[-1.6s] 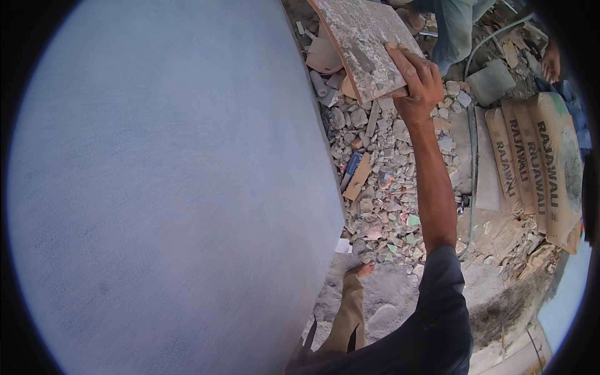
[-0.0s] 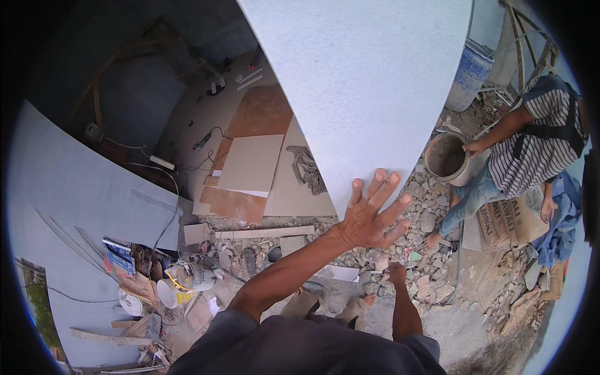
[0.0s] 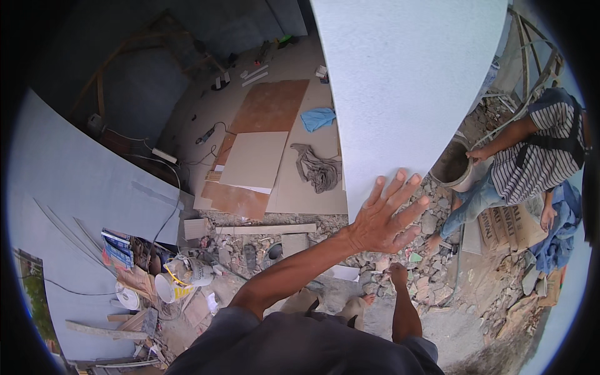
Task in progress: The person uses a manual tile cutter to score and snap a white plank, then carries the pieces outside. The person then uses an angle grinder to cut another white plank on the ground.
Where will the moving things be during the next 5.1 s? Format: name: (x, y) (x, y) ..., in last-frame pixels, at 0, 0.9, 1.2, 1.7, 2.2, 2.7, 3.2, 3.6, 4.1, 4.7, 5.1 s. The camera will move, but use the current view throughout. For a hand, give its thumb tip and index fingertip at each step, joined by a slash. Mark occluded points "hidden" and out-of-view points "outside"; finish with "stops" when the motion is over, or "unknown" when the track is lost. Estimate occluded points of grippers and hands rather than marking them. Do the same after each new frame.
left hand: (420, 231)/(431, 205) (246, 253)/(247, 247) (224, 201)/(226, 200) (225, 176)/(227, 182) (234, 140)/(236, 145) (211, 58)/(215, 59) (222, 87)/(223, 90) (215, 62)/(216, 64) (226, 69)/(227, 71) stops
right hand: (394, 267)/(393, 265) (338, 268)/(339, 268) (323, 210)/(326, 212) (299, 99)/(301, 102) (290, 86)/(292, 90) (282, 72)/(285, 74) (256, 62)/(258, 63) (239, 63)/(241, 65) (233, 81)/(236, 81) (230, 84)/(236, 79) (220, 88)/(227, 84)

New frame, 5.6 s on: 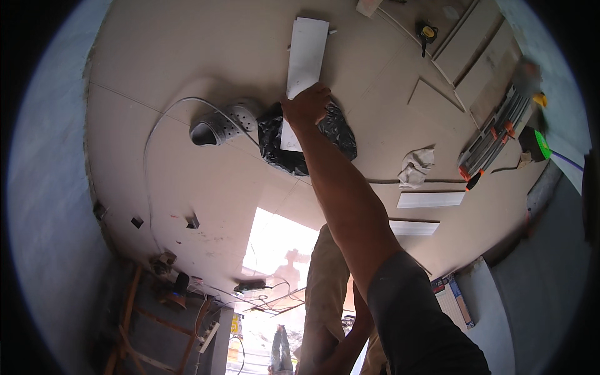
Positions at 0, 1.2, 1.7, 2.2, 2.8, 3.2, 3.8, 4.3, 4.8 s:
white tile plank: (304, 77) (363, 112) (304, 70) (307, 70) (426, 180) (439, 217) (437, 213) (437, 199) (436, 200)
white tile plank: (303, 86) (303, 86) (303, 86) (352, 121) (403, 165) (427, 206) (424, 201) hidden hidden
black plastic bag: (291, 152) (291, 152) (291, 152) (291, 152) (343, 161) (377, 197) (387, 163) (345, 129) (354, 128)
left hand: (380, 277)/(378, 265) (377, 269)/(371, 259) (380, 280)/(378, 272) (371, 278)/(373, 272) (364, 279)/(364, 266) (372, 277)/(365, 269) (362, 159)/(359, 154) (316, 166)/(298, 159) (309, 206)/(299, 196)
right hand: (282, 94)/(323, 87) (330, 126)/(362, 122) (282, 88)/(316, 81) (283, 88)/(320, 77) (382, 184)/(406, 178) (413, 205)/(417, 218) (419, 197)/(417, 209) (421, 182)/(424, 205) (401, 213)/(399, 232)

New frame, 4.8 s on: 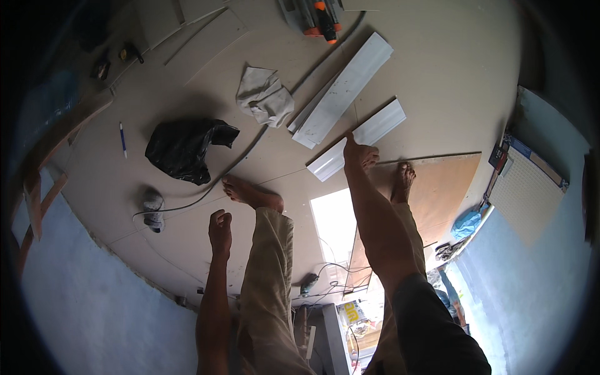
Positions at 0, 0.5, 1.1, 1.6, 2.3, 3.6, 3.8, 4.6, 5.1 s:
white tile plank: (361, 135) (363, 135) (460, 211) (492, 279) (454, 319) (471, 288) (477, 279) (463, 285) (455, 291)
teal angle grinder: (308, 283) (308, 283) (308, 283) (308, 283) (308, 283) (308, 283) (308, 283) (293, 278) (292, 319)
left hand: (228, 215)/(223, 212) (241, 229)/(236, 223) (317, 335)/(303, 329) (477, 304)/(467, 301) (466, 319)/(467, 310) (480, 292)/(480, 284) (485, 286)/(486, 279) (468, 295)/(469, 291) (462, 300)/(464, 292)
right hand: (346, 130)/(372, 148) (337, 138)/(358, 157) (458, 219)/(430, 215) (493, 279)/(481, 270) (462, 316)/(453, 311) (357, 283)/(351, 279) (330, 273)/(321, 270) (299, 267)/(283, 266) (291, 310)/(286, 304)

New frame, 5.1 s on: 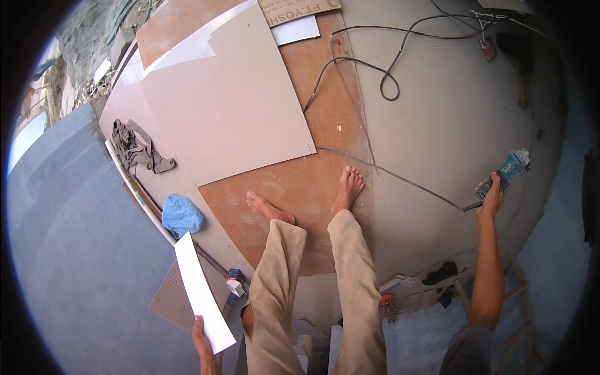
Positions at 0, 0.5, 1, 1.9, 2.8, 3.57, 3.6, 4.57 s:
white tile plank: (202, 293) (231, 197) (263, 165) (267, 154) (264, 159) (227, 198) (219, 206) (107, 280)
teal angle grinder: (505, 174) (494, 203) (475, 194) (473, 200) (496, 207) (524, 246) (524, 259) (116, 283)
left hand: (195, 316)/(208, 313) (236, 217)/(247, 208) (273, 176)/(278, 167) (274, 169)/(278, 161) (277, 166)/(281, 159) (235, 215)/(241, 207) (229, 222)/(235, 213) (117, 300)/(126, 295)
right hand: (493, 172)/(489, 177) (484, 206)/(476, 205) (465, 210)/(459, 208) (456, 217)/(455, 214) (487, 219)/(482, 221) (474, 281)/(474, 256) (472, 291)/(474, 261) (148, 300)/(160, 287)

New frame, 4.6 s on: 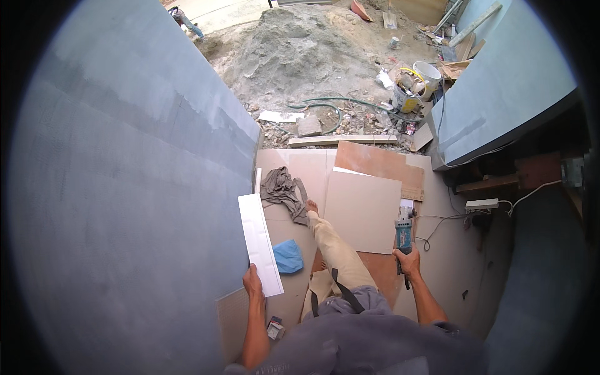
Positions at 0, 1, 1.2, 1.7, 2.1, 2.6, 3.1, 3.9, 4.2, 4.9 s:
white tile plank: (260, 246) (258, 135) (262, 131) (281, 123) (287, 130) (279, 136) (274, 139) (267, 138) (270, 135) (274, 89)
teal angle grinder: (404, 234) (357, 151) (358, 155) (371, 168) (374, 172) (370, 160) stops
long wooden board: (342, 140) (342, 140) (342, 140) (342, 140) (342, 140) (342, 140) (335, 146) (340, 122) (345, 119) (350, 109)
left hand: (251, 264)/(261, 268) (243, 140)/(246, 149) (246, 135)/(249, 144) (269, 124)/(269, 131) (276, 130)/(276, 137) (268, 138)/(267, 144) (264, 143)/(265, 149) (257, 142)/(259, 148) (261, 140)/(264, 145) (265, 93)/(267, 100)
right hand: (395, 250)/(402, 248) (343, 160)/(361, 168) (344, 161)/(360, 171) (360, 170)/(370, 178) (363, 173)/(374, 180) (334, 146)/(335, 153) (341, 144)/(334, 154) (345, 109)/(342, 119) (346, 113)/(352, 120) (280, 121)/(284, 133)

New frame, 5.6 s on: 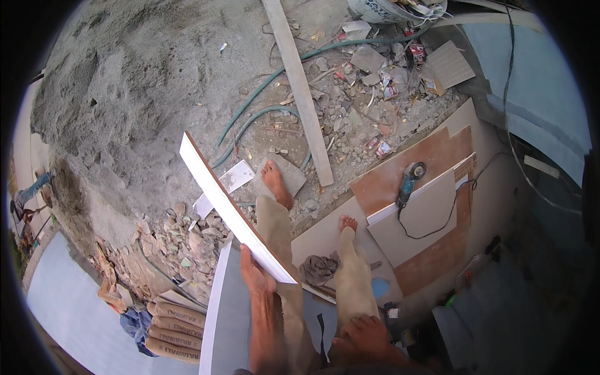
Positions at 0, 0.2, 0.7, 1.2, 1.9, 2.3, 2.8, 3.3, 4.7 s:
white tile plank: (230, 214) (219, 204) (204, 123) (221, 95) (213, 88) stops
long wooden board: (299, 84) (299, 84) (299, 84) (299, 84) (299, 84) (299, 84) (299, 84) (299, 76) (290, 68)
green garden hose: (269, 80) (269, 80) (269, 80) (269, 80) (269, 80) (269, 80) (269, 80) (278, 70) (249, 8)
thin pinkish cable: hidden hidden hidden (337, 81) (417, 33) (373, 28) stops
left hand: (240, 245)/(251, 236) (228, 241)/(242, 232) (199, 146)/(211, 145) (215, 112)/(221, 115) (210, 103)/(216, 110) (203, 109)/(195, 111) (268, 99)/(264, 89) (275, 81)/(272, 73) (230, 9)/(243, 15)
right hand: (335, 344)/(345, 334) (350, 353)/(363, 348) (355, 170)/(359, 166) (332, 83)/(335, 83) (441, 78)/(449, 78) (318, 95)/(324, 89) (330, 91)/(337, 81) (304, 100)/(322, 86) (295, 107)/(313, 94)

